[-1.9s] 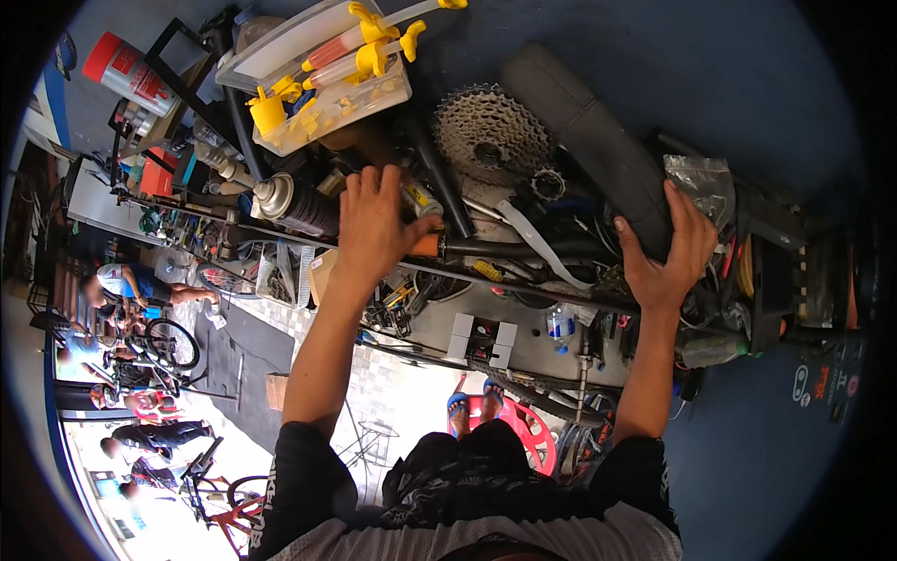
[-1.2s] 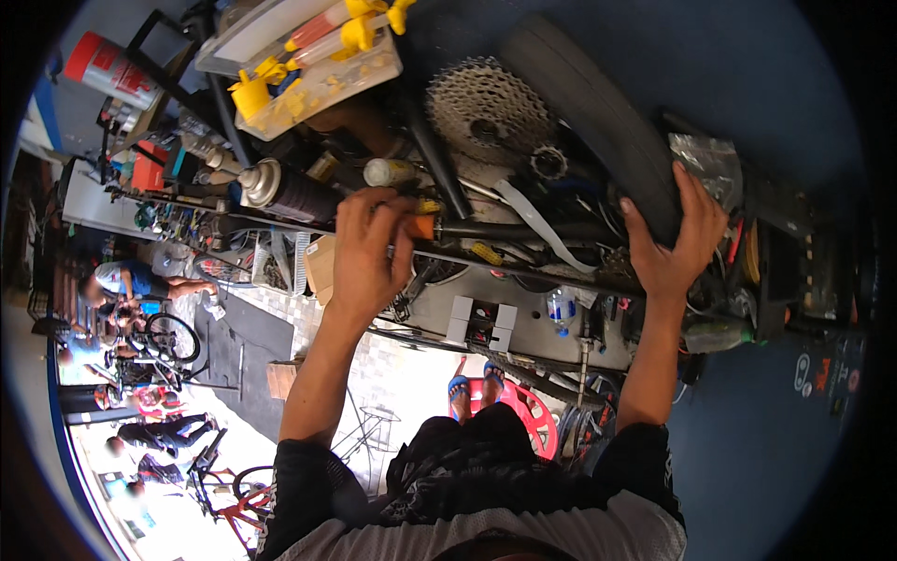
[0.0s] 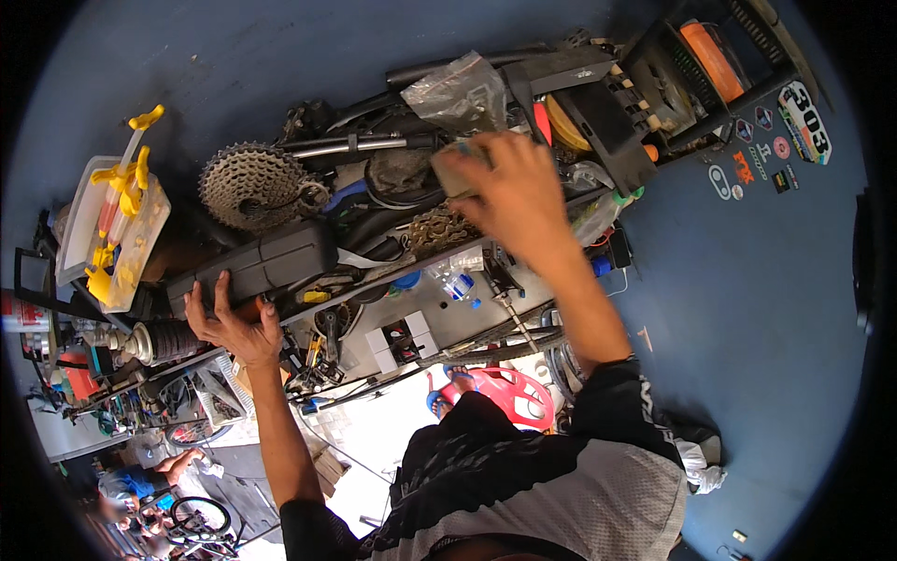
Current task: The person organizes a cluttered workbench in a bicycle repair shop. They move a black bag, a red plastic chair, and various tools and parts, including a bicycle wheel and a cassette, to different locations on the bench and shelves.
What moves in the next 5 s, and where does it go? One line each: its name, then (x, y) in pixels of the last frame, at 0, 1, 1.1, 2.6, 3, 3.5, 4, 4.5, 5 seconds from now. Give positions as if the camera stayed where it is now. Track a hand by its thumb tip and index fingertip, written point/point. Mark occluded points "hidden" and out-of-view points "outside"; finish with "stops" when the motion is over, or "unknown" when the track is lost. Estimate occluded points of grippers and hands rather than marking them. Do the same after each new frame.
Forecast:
small cardboard box with blue stripe: (458, 168) (495, 128) (495, 128) (495, 128) (495, 128) (482, 120) (471, 97) (462, 111) (388, 97)
gold bicycle chain: (439, 229) (425, 241) (424, 238) (354, 208) (396, 233) stops
clear zip bag: (457, 95) (457, 95) (457, 95) (457, 95) (457, 95) (457, 95) (457, 95) (457, 95) (437, 69)
left hand: (266, 300)/(221, 272) (275, 294)/(234, 267) (274, 294)/(234, 267) (257, 298)/(221, 269) (252, 294)/(219, 267) (254, 290)/(220, 264) (253, 289)/(220, 264) (248, 285)/(216, 261) (245, 281)/(212, 258)
right hand: (461, 197)/(448, 147) (450, 228)/(430, 212) (453, 228)/(433, 212) (345, 195)/(357, 163) (425, 226)/(439, 187) (482, 150)/(492, 85) (478, 127)/(479, 61) (463, 152)/(520, 119) (360, 136)/(405, 98)

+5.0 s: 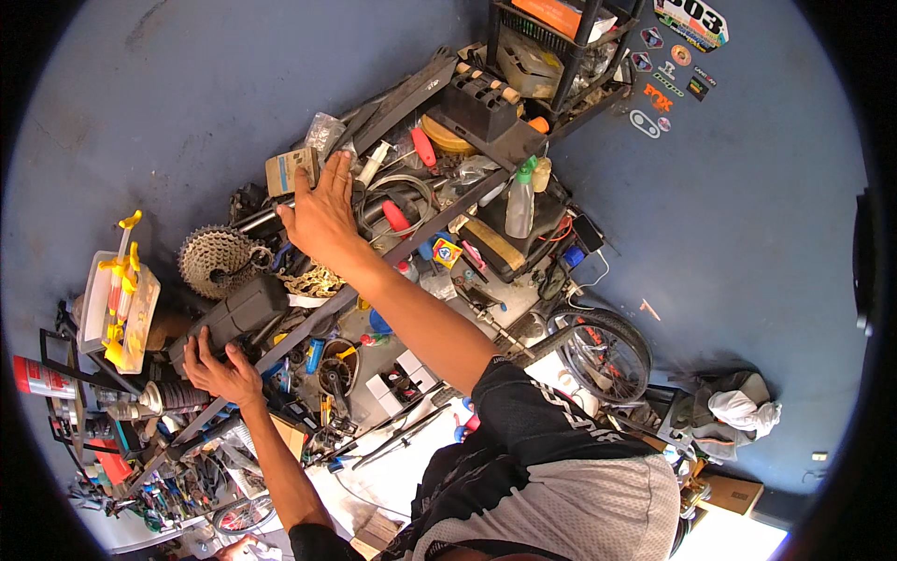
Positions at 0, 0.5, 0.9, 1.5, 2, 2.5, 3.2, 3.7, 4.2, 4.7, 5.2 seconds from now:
clear zip bag: (324, 136) (329, 147) (328, 145) (308, 135) (329, 157) stops
small plastic bag of parts: (474, 170) (474, 170) (474, 170) (474, 170) (474, 170) (457, 165) (373, 202) (378, 224) stops
black plastic tool holder tray: (486, 115) (486, 115) (486, 115) (486, 115) (486, 115) (486, 115) (486, 115) (485, 114) (488, 72) (476, 55) (482, 113)
flat black mudguard: (401, 102) (401, 102) (406, 100) (371, 77) (401, 97) stops
red-handled tool: (422, 146) (422, 146) (422, 146) (386, 90) (425, 142) stops
right hand: (282, 207)/(309, 167) (358, 175)/(392, 160) (320, 165)/(388, 140) (288, 157)/(352, 113) (406, 200)/(417, 176) (453, 147)/(454, 142) (379, 186)/(373, 177) (496, 157)/(521, 97) (513, 109)/(520, 98) (505, 77)/(506, 65) (469, 166)/(484, 143)

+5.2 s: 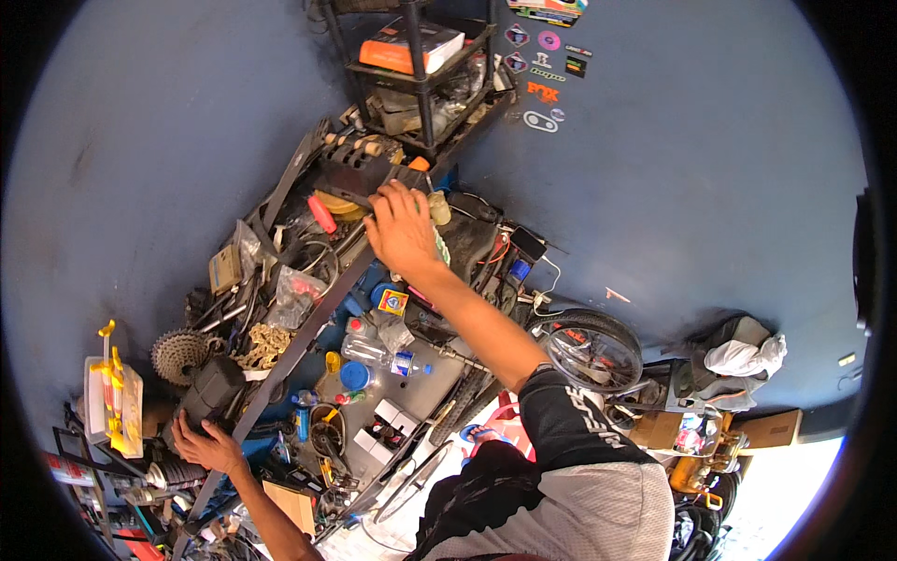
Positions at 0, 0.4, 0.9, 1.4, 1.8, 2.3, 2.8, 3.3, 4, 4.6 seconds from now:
left hand: (201, 418)/(178, 411) (194, 417)/(171, 413) (198, 417)/(175, 412) (315, 317)/(281, 272) (340, 297)/(318, 244) (331, 297)/(310, 254) (337, 302)/(307, 257) stops
right hand: (367, 222)/(373, 197) (334, 319)/(330, 271) (350, 316)/(333, 272) (360, 314)/(338, 266) (365, 313)/(336, 273) (355, 320)/(328, 280) (403, 250)/(392, 231) (411, 123)/(424, 95) (459, 98)/(453, 91) (462, 101)/(436, 96)

